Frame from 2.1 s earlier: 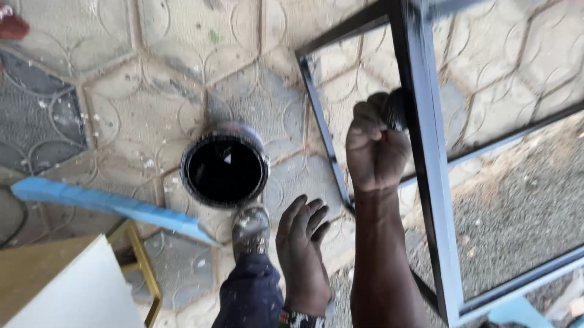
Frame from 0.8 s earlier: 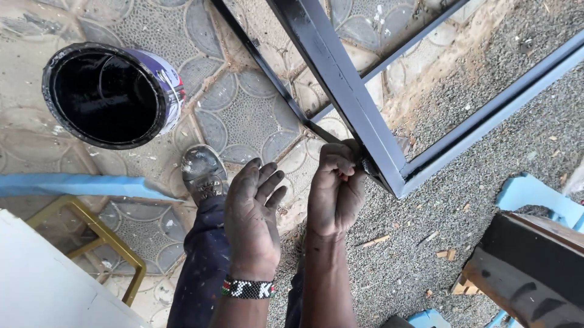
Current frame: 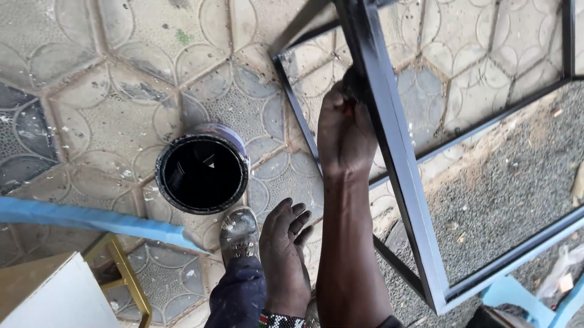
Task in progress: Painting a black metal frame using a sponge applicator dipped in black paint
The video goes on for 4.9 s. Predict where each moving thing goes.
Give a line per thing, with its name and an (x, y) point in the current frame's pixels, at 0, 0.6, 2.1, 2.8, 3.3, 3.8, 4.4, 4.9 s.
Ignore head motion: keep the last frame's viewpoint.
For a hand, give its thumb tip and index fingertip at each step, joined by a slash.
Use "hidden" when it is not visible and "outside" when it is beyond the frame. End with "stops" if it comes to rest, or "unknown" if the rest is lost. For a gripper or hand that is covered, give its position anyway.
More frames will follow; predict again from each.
paint-soaked black sponge: (354, 84) (331, 26) (358, 250) (383, 240) (383, 245) (313, 261) (314, 225) (345, 187)
left hand: (285, 211)/(290, 199) (277, 203)/(286, 191) (359, 265)/(349, 257) (376, 240)/(374, 233) (381, 250)/(380, 246) (315, 269)/(307, 259) (306, 255)/(304, 247) (323, 251)/(325, 237)
right hand: (358, 103)/(367, 79) (342, 26)/(348, 30) (340, 269)/(332, 272) (329, 274)/(331, 275) (332, 281)/(335, 281) (327, 273)/(317, 276) (322, 233)/(322, 206) (348, 183)/(342, 182)

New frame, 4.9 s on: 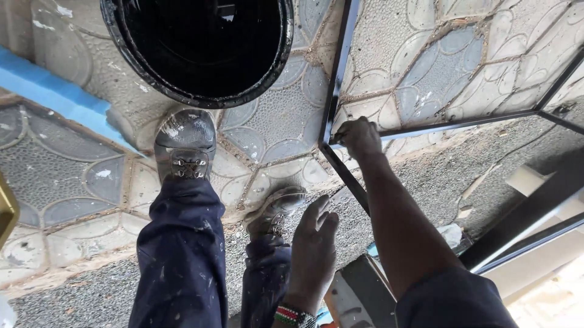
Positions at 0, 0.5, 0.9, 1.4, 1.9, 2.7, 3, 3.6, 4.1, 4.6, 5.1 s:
paint-soaked black sponge: (339, 138) (338, 142) (346, 147) (339, 148) (351, 139) (330, 151) (349, 64) (285, 95) (231, 140) (258, 308) outside
open can of black paint: (197, 44) (197, 44) (197, 44) (197, 44) (197, 44) (197, 44) (197, 44) (189, 36) (164, 28) (183, 145) (257, 250)
left hand: (333, 215)/(328, 197) (317, 185)/(313, 179) (320, 184)/(316, 179) (320, 177)/(316, 174) (313, 175)/(311, 173) (289, 160)/(290, 156) (278, 147)/(279, 144) (150, 81)/(160, 69) (175, 119)/(161, 98) (201, 251)/(200, 218) (254, 311)/(242, 295)
right hand: (345, 136)/(337, 132) (339, 141)/(334, 138) (343, 148)/(339, 143) (337, 152)/(338, 150) (357, 144)/(356, 145) (332, 141)/(336, 152) (355, 66)/(351, 67) (295, 101)/(304, 95) (247, 142)/(248, 138) (272, 323)/(265, 305) outside

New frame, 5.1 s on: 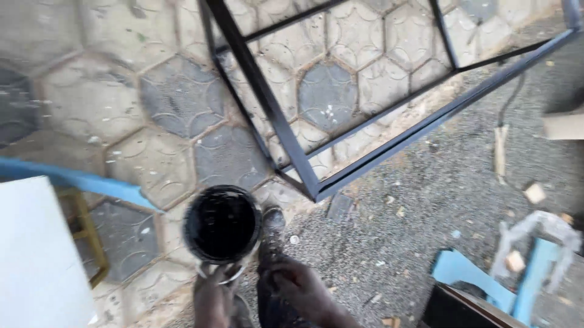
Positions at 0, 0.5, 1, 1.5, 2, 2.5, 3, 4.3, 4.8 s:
paint-soaked black sponge: (271, 278) outside outside outside (376, 319) (372, 312) (361, 299) (374, 315) (365, 309)
open can of black paint: (223, 223) (248, 281) (332, 295) (361, 292) (351, 296) (356, 300) (361, 295) (345, 281) (351, 282)
left hand: (227, 264)/(219, 257) outside outside outside outside outside outside outside/(328, 314) outside/(354, 327)
right hand: (276, 276)/(265, 272) outside outside outside outside/(377, 320) (374, 324)/(372, 306) (368, 314)/(364, 298) (378, 313)/(373, 309) (369, 305)/(360, 303)

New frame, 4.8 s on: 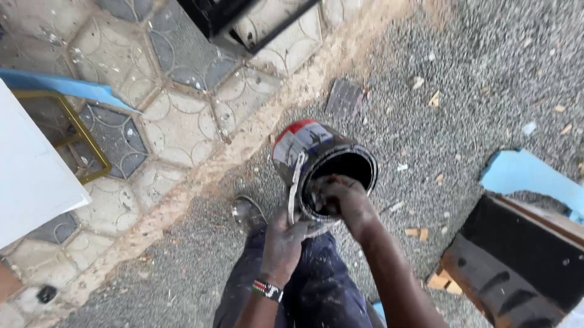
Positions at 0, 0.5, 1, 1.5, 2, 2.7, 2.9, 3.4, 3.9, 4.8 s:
paint-soaked black sponge: (318, 192) (269, 170) (205, 131) (277, 109) (294, 34) (286, 14) (264, 31) outside outside outside
open can of black paint: (325, 170) (275, 146) (210, 108) (199, 103) (211, 88) stops
left hand: (307, 222)/(309, 213) (258, 199)/(254, 168) (211, 151)/(206, 138) (215, 125)/(214, 126) (316, 89)/(310, 87) (317, 88)/(318, 78) (321, 82)/(323, 72) (348, 24)/(348, 23) outside outside
right hand: (325, 187)/(313, 185) (285, 163)/(281, 162) (210, 119)/(213, 119) (281, 107)/(278, 105) (295, 38)/(290, 25) (281, 16)/(288, 8) (264, 33)/(260, 27) outside outside outside

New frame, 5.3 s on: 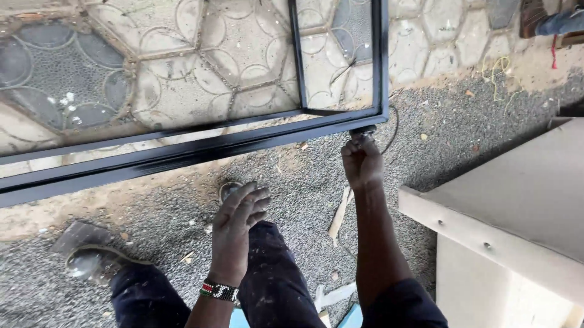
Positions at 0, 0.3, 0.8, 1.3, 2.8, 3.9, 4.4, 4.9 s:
paint-soaked black sponge: (362, 133) (277, 152) (2, 206) outside (399, 126) (357, 146) (146, 222) outside
left hand: (250, 199)/(256, 183) (150, 231)/(161, 213) outside outside (341, 191)/(344, 185) (264, 193)/(274, 178) (77, 281)/(89, 272) outside
right hand: (360, 140)/(361, 136) (277, 160)/(280, 160) (10, 215)/(8, 211) outside (404, 131)/(403, 127) (363, 150)/(366, 155) (154, 229)/(147, 219) outside

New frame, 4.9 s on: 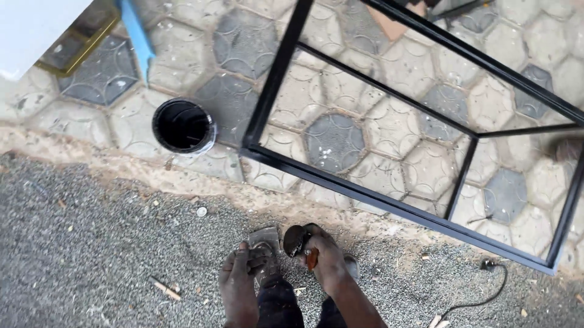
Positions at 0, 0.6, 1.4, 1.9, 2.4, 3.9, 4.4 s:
paint-soaked black sponge: (297, 241) (276, 214) (295, 28) (251, 143) (210, 202) (203, 137) hidden
left hand: (243, 248)/(254, 253) (190, 200)/(197, 192) (208, 115)/(218, 114) (186, 119)/(197, 120) (176, 169)/(185, 169) (147, 117)/(156, 123) (142, 111)/(152, 120)
right hand: (307, 243)/(307, 228) (283, 215)/(280, 206) (287, 40)/(295, 50) (248, 142)/(252, 143) (203, 210)/(222, 201) (197, 140)/(200, 144) (194, 144)/(196, 146)

